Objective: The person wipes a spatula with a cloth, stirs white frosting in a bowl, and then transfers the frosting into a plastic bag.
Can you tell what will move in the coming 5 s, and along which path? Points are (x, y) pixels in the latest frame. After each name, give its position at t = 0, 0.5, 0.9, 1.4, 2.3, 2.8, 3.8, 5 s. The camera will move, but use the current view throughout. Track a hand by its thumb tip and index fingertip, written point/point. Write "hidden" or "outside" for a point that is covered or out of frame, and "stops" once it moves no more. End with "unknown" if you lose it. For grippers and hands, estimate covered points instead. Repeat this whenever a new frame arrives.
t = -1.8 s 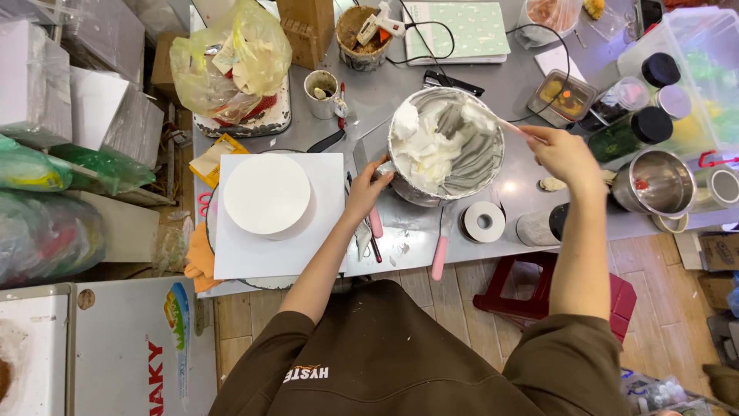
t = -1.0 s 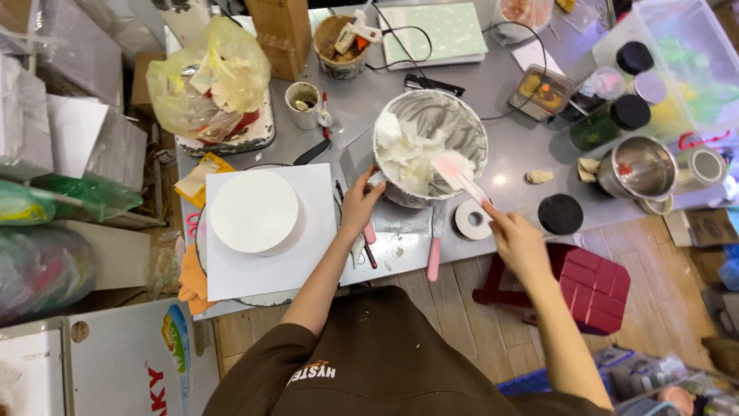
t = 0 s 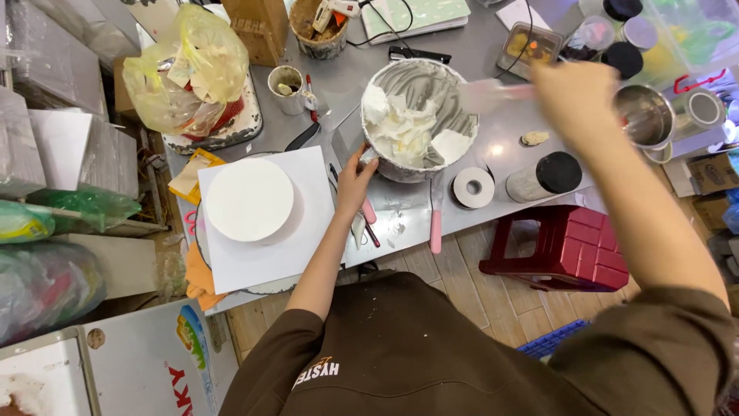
pink silicone spatula: (516, 92) (461, 156) (548, 78) (475, 101) (407, 109) (415, 99) (473, 98) (479, 130)
left hand: (376, 161)/(364, 143) (373, 159)/(360, 143) (379, 162)/(363, 144) (380, 163)/(360, 147) (410, 185)/(399, 171) (429, 184)/(417, 185) (403, 174)/(387, 162) (398, 174)/(385, 163)
right hand: (547, 87)/(553, 88) (475, 153)/(471, 154) (568, 120)/(566, 107) (497, 126)/(494, 112) (416, 109)/(409, 106) (441, 101)/(428, 99) (495, 82)/(495, 81) (514, 155)/(507, 149)

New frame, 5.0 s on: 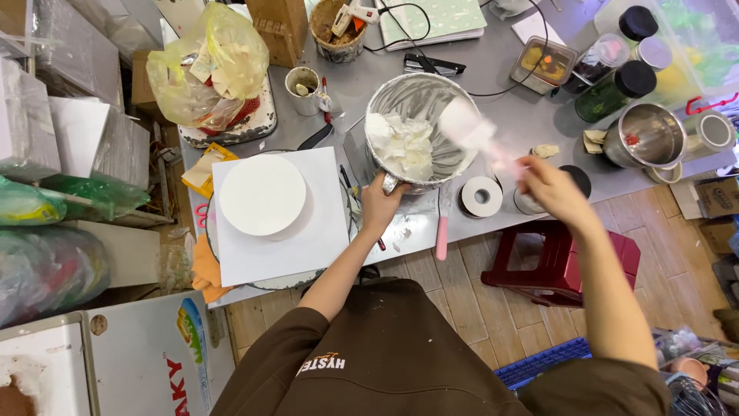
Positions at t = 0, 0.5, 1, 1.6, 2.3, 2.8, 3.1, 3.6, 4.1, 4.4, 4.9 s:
pink silicone spatula: (491, 148) (514, 111) (492, 120) (508, 175) (478, 146) (472, 89) (474, 102) (495, 64) (470, 148) (471, 118) (465, 122)
left hand: (407, 186)/(396, 174) (407, 186)/(395, 175) (409, 183)/(395, 171) (407, 185)/(395, 173) (408, 181)/(395, 170) (408, 183)/(394, 169) (406, 185)/(392, 171) (406, 183)/(394, 168) (408, 184)/(395, 173) (410, 185)/(397, 172) (392, 180)/(376, 175)
right hand: (525, 175)/(518, 168) (548, 115)/(551, 120) (522, 143)/(521, 145) (517, 203)/(518, 185) (490, 184)/(490, 155) (501, 85)/(473, 77) (495, 90)/(494, 88) (535, 101)/(524, 77) (490, 183)/(490, 166) (504, 152)/(501, 127) (494, 138)/(486, 126)

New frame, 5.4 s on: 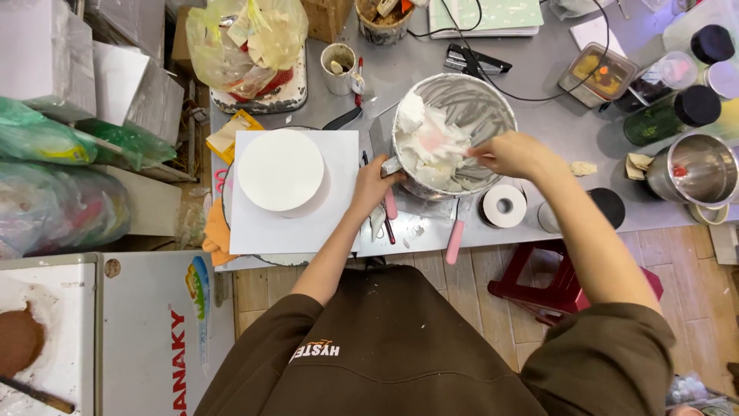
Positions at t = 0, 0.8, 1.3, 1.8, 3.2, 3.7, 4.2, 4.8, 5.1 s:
pink silicone spatula: (456, 149) (460, 145) (457, 139) (466, 168) (477, 151) (471, 129) (476, 110) stops
large steel mixing bowl with handle: (453, 136) (456, 136) (456, 136) (456, 136) (449, 134) (451, 121) (462, 94) stops
left hand: (403, 176)/(392, 163) (378, 158)/(389, 133) (378, 157)/(390, 135) (378, 149)/(393, 123) (429, 201)/(393, 173) (413, 172)/(427, 170) (398, 227)/(415, 221) (259, 307)/(270, 293) (241, 339)/(253, 328)
right hand: (482, 160)/(468, 152) (495, 159)/(476, 152) (479, 153)/(472, 147) (477, 172)/(478, 167) (497, 148)/(496, 146) (480, 125)/(487, 104) (417, 211)/(409, 193) (310, 328)/(320, 311) (267, 336)/(271, 313)

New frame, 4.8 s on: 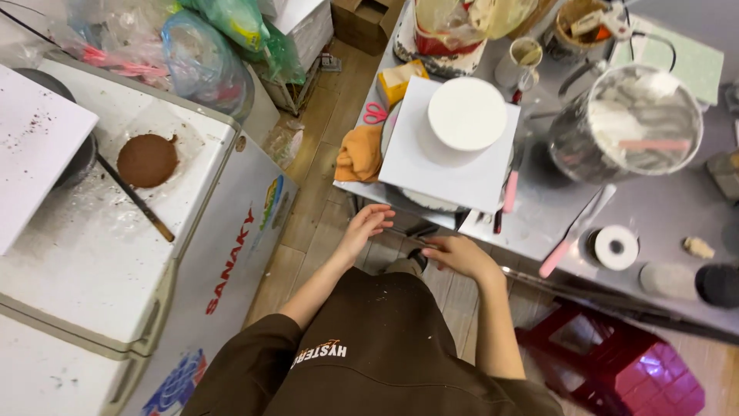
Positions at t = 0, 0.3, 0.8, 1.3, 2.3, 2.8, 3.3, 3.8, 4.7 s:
clear plastic piping bag: hidden hidden hidden hidden (578, 176) (495, 253) (416, 281) (344, 261) (311, 272)
left hand: (379, 214)/(387, 209) (342, 237)/(351, 234) (298, 275)/(307, 271) (339, 240)/(347, 239) (450, 239)/(454, 236) (463, 249)/(466, 245) (397, 260)/(398, 260) (327, 252)/(330, 246) (263, 220)/(295, 214)
right hand: (423, 252)/(426, 245) (362, 246)/(366, 231) (358, 161)/(371, 149) (395, 229)/(399, 216) (542, 214)/(534, 205) (475, 293)/(487, 277) (430, 291)/(416, 276) (376, 248)/(363, 248) (413, 240)/(378, 232)

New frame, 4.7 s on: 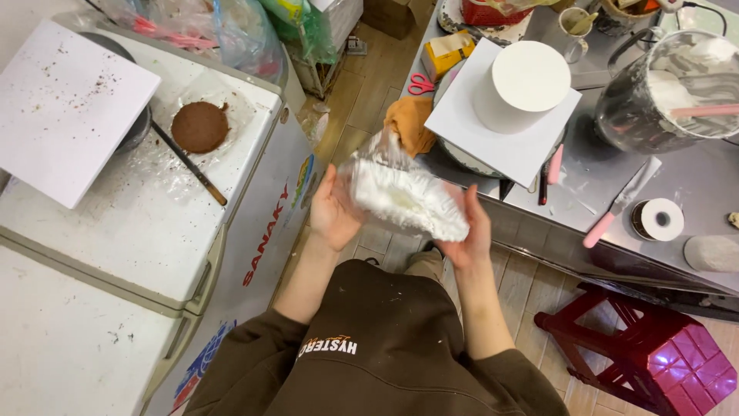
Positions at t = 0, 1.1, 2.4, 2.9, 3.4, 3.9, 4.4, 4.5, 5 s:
pink silicone spatula: (700, 111) (700, 111) (709, 118) (668, 128) (736, 89) outside outside stops
clear plastic piping bag: (402, 196) (466, 225) (584, 154) (583, 150) (596, 124) (657, 121) (668, 152) (678, 154) outside
left hand: (330, 166)/(362, 161) (388, 214)/(429, 194) (589, 173)/(600, 144) (586, 142)/(587, 134) (608, 132)/(604, 113) (672, 147)/(679, 109) (684, 178)/(705, 145) (696, 181)/(718, 150) outside
right hand: (474, 191)/(437, 185) (541, 223)/(495, 194) (717, 122)/(720, 124) (670, 124)/(667, 136) outside/(728, 105) outside outside outside outside

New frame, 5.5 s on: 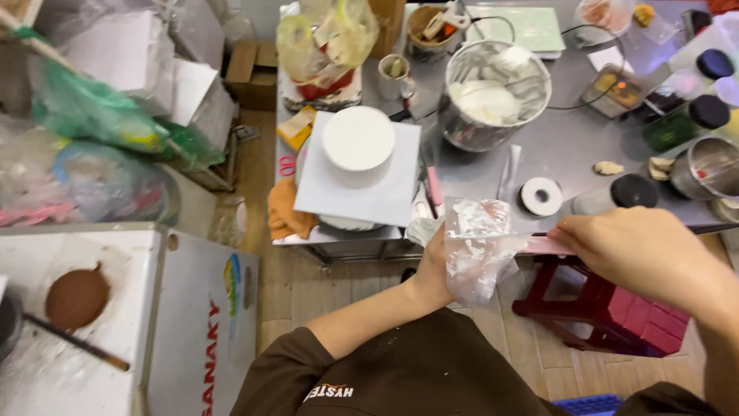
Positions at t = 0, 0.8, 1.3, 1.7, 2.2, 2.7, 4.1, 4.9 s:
pink silicone spatula: (533, 244) (530, 89) (497, 98) (490, 96) stops
clear plastic piping bag: (473, 245) (309, 275) (318, 230) (328, 220) (226, 265) (216, 236) (277, 189) (247, 251)
left hand: (506, 259)/(519, 235) (328, 290)/(294, 255) (346, 212)/(302, 179) (358, 213)/(306, 176) (204, 277)/(174, 205) (72, 328)/(38, 226) (93, 314)/(45, 281) (200, 267)/(182, 223)
right hand: (562, 243)/(576, 241) (569, 93)/(564, 80) (508, 92)/(507, 91) (440, 151)/(411, 169) (340, 236)/(320, 247) (271, 286)/(266, 262) (292, 250)/(300, 217) (329, 239)/(320, 230)

